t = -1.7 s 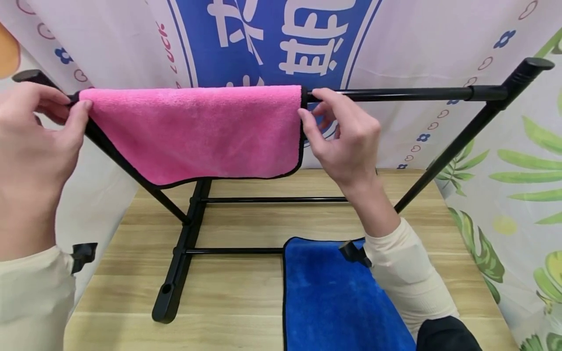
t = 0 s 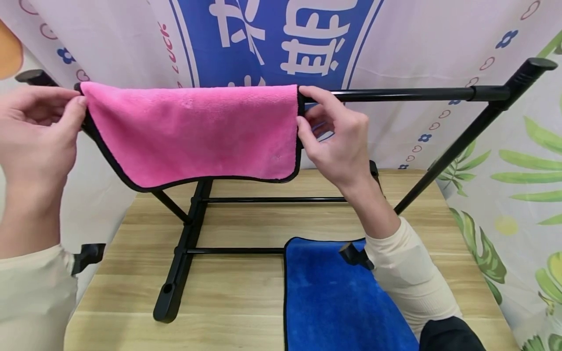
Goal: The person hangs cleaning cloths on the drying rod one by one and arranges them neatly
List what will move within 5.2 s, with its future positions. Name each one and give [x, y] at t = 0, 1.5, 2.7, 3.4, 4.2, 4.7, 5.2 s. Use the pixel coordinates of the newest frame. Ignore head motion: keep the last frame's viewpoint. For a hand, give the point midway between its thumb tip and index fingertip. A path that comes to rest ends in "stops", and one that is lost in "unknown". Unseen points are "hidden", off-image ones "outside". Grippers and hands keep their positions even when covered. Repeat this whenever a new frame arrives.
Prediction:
pink cleaning cloth: [193, 134] [178, 130] stops
left hand: [75, 93] [53, 93] [60, 98] [53, 96] [52, 97] [52, 95] [49, 101]
right hand: [292, 104] [283, 104] [280, 104] [276, 104] [273, 104] [274, 105] [284, 108]

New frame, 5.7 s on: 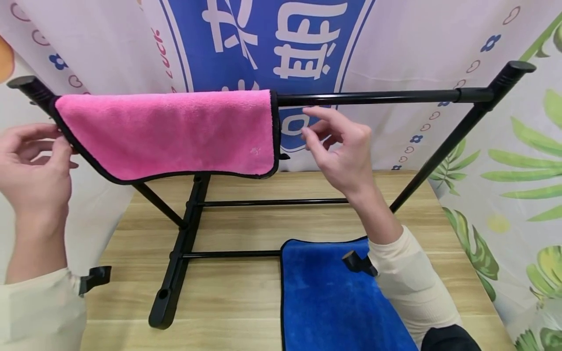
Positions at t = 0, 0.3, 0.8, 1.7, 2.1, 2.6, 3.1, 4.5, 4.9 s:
left hand: [54, 128] [70, 149] [97, 173] [137, 186] [149, 193] [159, 202] [159, 204] stops
right hand: [297, 121] [304, 129] [306, 146] [309, 183] [310, 196] [317, 211] [319, 247] [329, 275] [328, 274]

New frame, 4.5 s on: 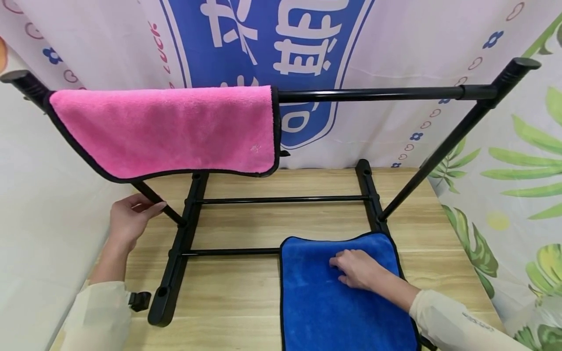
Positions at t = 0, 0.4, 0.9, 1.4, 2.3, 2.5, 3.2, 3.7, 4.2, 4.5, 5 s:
blue cleaning cloth: [344, 295] [344, 295] [344, 294] [341, 291] [334, 281] [333, 277] [332, 268] [334, 260] [335, 256] [335, 255] [336, 250]
right hand: [328, 272] [327, 272] [327, 271] [326, 261] [326, 247] [326, 243] [327, 235] [328, 230] [330, 225] [331, 225] [332, 220]

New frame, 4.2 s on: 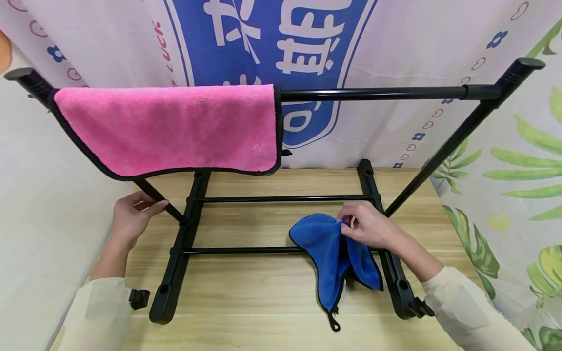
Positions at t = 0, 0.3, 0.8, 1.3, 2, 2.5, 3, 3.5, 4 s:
blue cleaning cloth: [336, 255] [336, 254] [338, 249] [341, 235] [345, 217] [349, 207] [354, 187] [364, 172] [369, 158]
left hand: [155, 204] [156, 204] [156, 203] [155, 203] [156, 203] [156, 203] [157, 203] [159, 213] [184, 219]
right hand: [331, 225] [332, 224] [334, 219] [340, 208] [348, 191] [356, 176] [375, 148] [389, 126] [401, 108]

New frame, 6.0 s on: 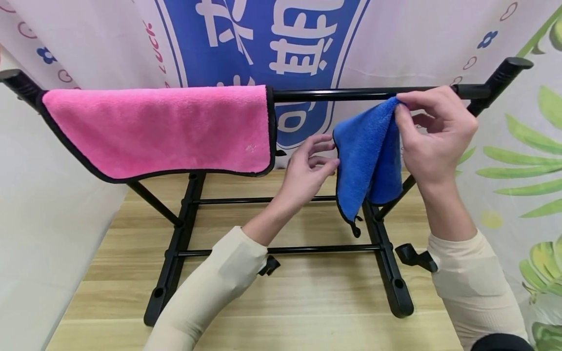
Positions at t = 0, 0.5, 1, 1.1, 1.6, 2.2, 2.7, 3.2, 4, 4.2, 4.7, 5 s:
blue cleaning cloth: [368, 155] [368, 158] [366, 167] [365, 171] [367, 168] [374, 163] [376, 162] [378, 166] [357, 157] [359, 150] [360, 138] hidden
left hand: [326, 149] [341, 132] [357, 124] [360, 126] [364, 131] [342, 150] [316, 157] [308, 144] [312, 112] [310, 105] [301, 79] unknown
right hand: [393, 99] [396, 102] [376, 121] [370, 126] [372, 130] [396, 117] [406, 122] [414, 120] [435, 107] [441, 101] [452, 85] unknown

